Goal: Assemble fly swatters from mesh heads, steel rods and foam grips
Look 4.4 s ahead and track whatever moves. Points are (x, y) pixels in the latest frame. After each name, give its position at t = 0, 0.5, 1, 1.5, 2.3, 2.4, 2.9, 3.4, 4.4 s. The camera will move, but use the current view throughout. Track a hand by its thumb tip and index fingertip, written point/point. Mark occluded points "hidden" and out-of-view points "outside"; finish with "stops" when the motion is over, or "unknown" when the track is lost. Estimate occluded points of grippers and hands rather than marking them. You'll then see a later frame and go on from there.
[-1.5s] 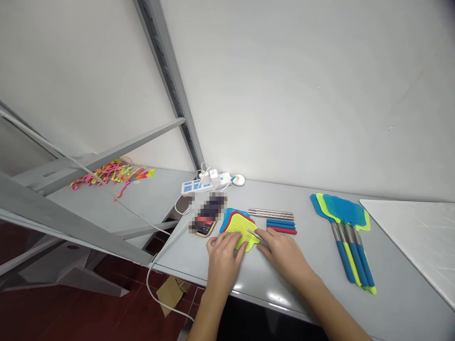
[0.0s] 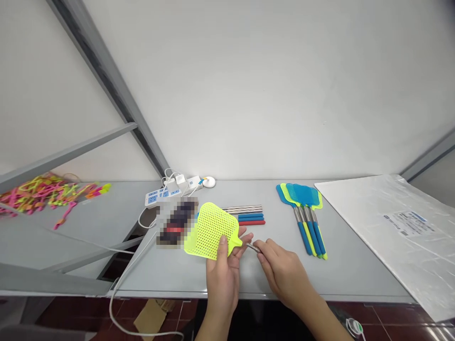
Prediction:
neon yellow mesh swatter head: (212, 232) (209, 241) (208, 242) (194, 252) (142, 255) (136, 253) (129, 221) (126, 214) (75, 184)
steel rod with yellow grip: (263, 253) (256, 259) (251, 262) (242, 268) (243, 265) (245, 260) (269, 243) (273, 242) (250, 228)
left hand: (225, 237)/(228, 225) (229, 246)/(233, 235) (228, 251)/(236, 242) (218, 260)/(227, 253) (206, 261)/(218, 260) (197, 256)/(209, 254) (178, 224)/(184, 225) (234, 233)/(245, 232) (219, 213)/(231, 221)
right hand: (262, 256)/(253, 248) (256, 261)/(246, 252) (247, 264)/(240, 266) (242, 270)/(243, 277) (250, 269)/(256, 276) (256, 264)/(263, 270) (312, 250)/(312, 253) (293, 248)/(296, 249) (299, 239)/(304, 245)

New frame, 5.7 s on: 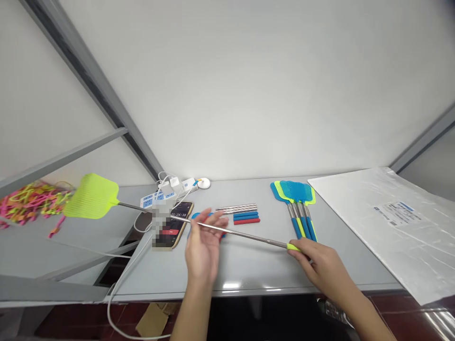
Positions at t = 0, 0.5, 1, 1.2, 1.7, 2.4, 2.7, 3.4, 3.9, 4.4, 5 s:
neon yellow mesh swatter head: (92, 197) (120, 214) (137, 230) (183, 233) (211, 218) (300, 188) (295, 185) (298, 188) (294, 192) stops
steel rod with yellow grip: (238, 233) (251, 240) (254, 246) (263, 249) (257, 251) (315, 216) (306, 212) (307, 216) (307, 222) stops
red foam grip: (247, 222) (247, 222) (247, 222) (247, 222) (247, 222) (247, 222) (247, 222) (247, 222) (247, 222) (251, 229) (244, 247)
telescopic steel rod: (237, 207) (237, 207) (237, 207) (237, 207) (237, 207) (237, 207) (237, 207) (237, 207) (237, 207) (230, 208) (249, 186)
left hand: (195, 218)/(212, 211) (216, 227)/(232, 227) (152, 231)/(172, 220) (194, 232)/(213, 228) (230, 226)/(248, 230) (256, 235)/(262, 236) (255, 234)/(261, 238) (254, 233)/(259, 236) (251, 234)/(253, 226) (245, 239)/(246, 229) (235, 242)/(238, 241)
right hand: (293, 251)/(289, 249) (296, 251)/(291, 248) (304, 255)/(299, 253) (284, 254)/(279, 252) (258, 253)/(256, 261) (318, 218)/(317, 220) (311, 210)/(309, 212) (307, 215)/(306, 215) (269, 213)/(267, 213) (231, 206)/(232, 209) (250, 189)/(250, 188)

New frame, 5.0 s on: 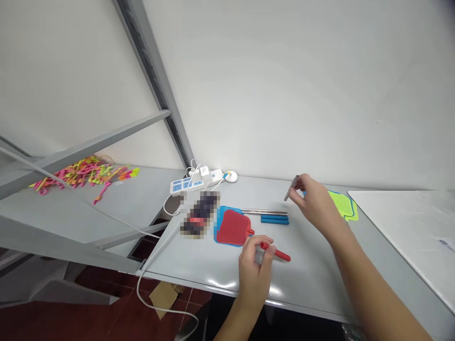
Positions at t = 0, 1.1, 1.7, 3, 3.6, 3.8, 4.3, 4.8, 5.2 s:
red foam grip: (276, 252) (273, 251) hidden hidden hidden (284, 256) (295, 258) (298, 252) (285, 245)
telescopic steel rod: (292, 188) (306, 227) (297, 238) (286, 233) (304, 243) (330, 250) (351, 249) (332, 223) (272, 236)
left hand: (271, 245)/(273, 245) (280, 250)/(286, 245) (276, 260)/(286, 254) (274, 258)/(285, 249) (279, 258)/(288, 256) (282, 260)/(288, 256) (284, 266)/(283, 281) (289, 273)/(289, 276) (228, 228)/(224, 216)
right hand: (290, 191)/(289, 190) (290, 237)/(290, 229) (275, 229)/(282, 253) (269, 230)/(267, 251) (285, 234)/(286, 256) (312, 237)/(305, 260) (342, 223)/(341, 247) (306, 233)/(293, 233) (288, 246)/(282, 245)

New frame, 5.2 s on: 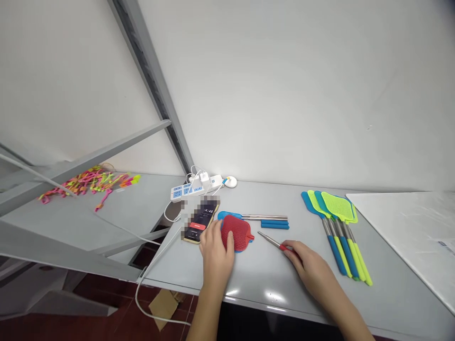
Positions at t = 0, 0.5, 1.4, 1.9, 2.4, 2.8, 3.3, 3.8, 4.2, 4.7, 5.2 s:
red mesh swatter head: (236, 232) (238, 232) (235, 242) (236, 262) (237, 311) outside (246, 280) (237, 292) (243, 302) (249, 306) (202, 302)
red foam grip: (286, 249) (284, 253) (308, 279) (329, 313) outside outside outside (319, 327) (347, 328) outside outside
telescopic steel rod: (271, 240) (267, 246) (279, 263) (297, 293) outside outside (300, 333) (291, 313) (300, 316) (309, 331) (311, 320)
left hand: (229, 233)/(224, 221) (233, 234)/(227, 221) (225, 236)/(221, 227) (222, 252)/(211, 233) (265, 335)/(272, 323) outside (279, 321)/(289, 312) (258, 301)/(269, 288) (262, 306)/(275, 297) (281, 316)/(289, 309) (226, 295)/(231, 286)
right hand: (288, 249)/(283, 249) (287, 259)/(281, 254) (305, 283)/(294, 273) (334, 325)/(313, 300) outside outside outside (312, 328)/(312, 324) (343, 312)/(343, 303) (302, 315)/(301, 327) (379, 320)/(375, 333)

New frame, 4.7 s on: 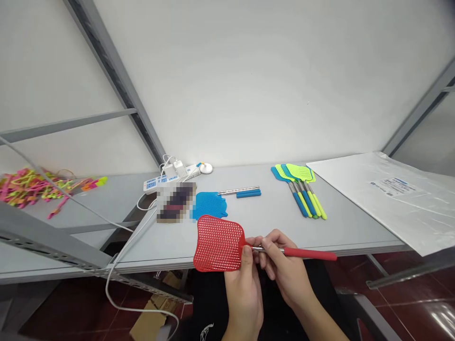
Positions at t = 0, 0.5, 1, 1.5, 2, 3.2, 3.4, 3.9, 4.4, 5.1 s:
red mesh swatter head: (219, 244) (169, 240) (160, 245) (110, 245) (115, 247) (177, 229) (180, 240) (176, 258) (185, 254) (200, 255)
red foam grip: (310, 254) (359, 237) (356, 243) (449, 242) (409, 242) outside outside outside outside (422, 230)
telescopic steel rod: (271, 250) (270, 238) (264, 243) (278, 242) (274, 244) (321, 231) (323, 231) (332, 242) (330, 245) (319, 242)
left hand: (248, 245)/(256, 242) (195, 236)/(201, 232) (229, 242)/(239, 243) (171, 238)/(183, 242) (240, 238)/(254, 238) (207, 220)/(221, 221) (207, 226)/(218, 228) (205, 243)/(219, 233) (211, 250)/(232, 242) (223, 247)/(241, 242)
right hand: (263, 237)/(266, 252) (320, 225)/(320, 238) (287, 235)/(287, 247) (364, 232)/(357, 237) (352, 232)/(347, 238) (368, 226)/(352, 231) (377, 224)/(363, 231) (388, 229)/(379, 242) (381, 230)/(376, 245) (289, 233)/(274, 225)

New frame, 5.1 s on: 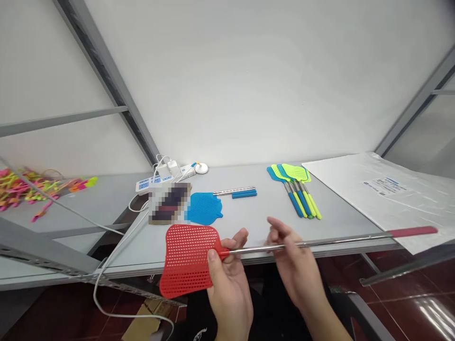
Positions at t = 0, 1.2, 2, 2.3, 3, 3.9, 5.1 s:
red mesh swatter head: (191, 259) (201, 266) (280, 155) (286, 161) (288, 167) (289, 167) (277, 168)
red foam grip: (413, 231) hidden (315, 207) (311, 189) (306, 196) (303, 197) hidden
telescopic steel rod: (313, 243) (266, 241) (300, 182) (300, 176) (298, 182) (298, 183) hidden
left hand: (216, 250)/(235, 244) (239, 251)/(260, 240) (303, 228)/(306, 216) (243, 223)/(246, 215) (216, 223)/(220, 219) (219, 222)/(221, 218) (254, 193)/(248, 195)

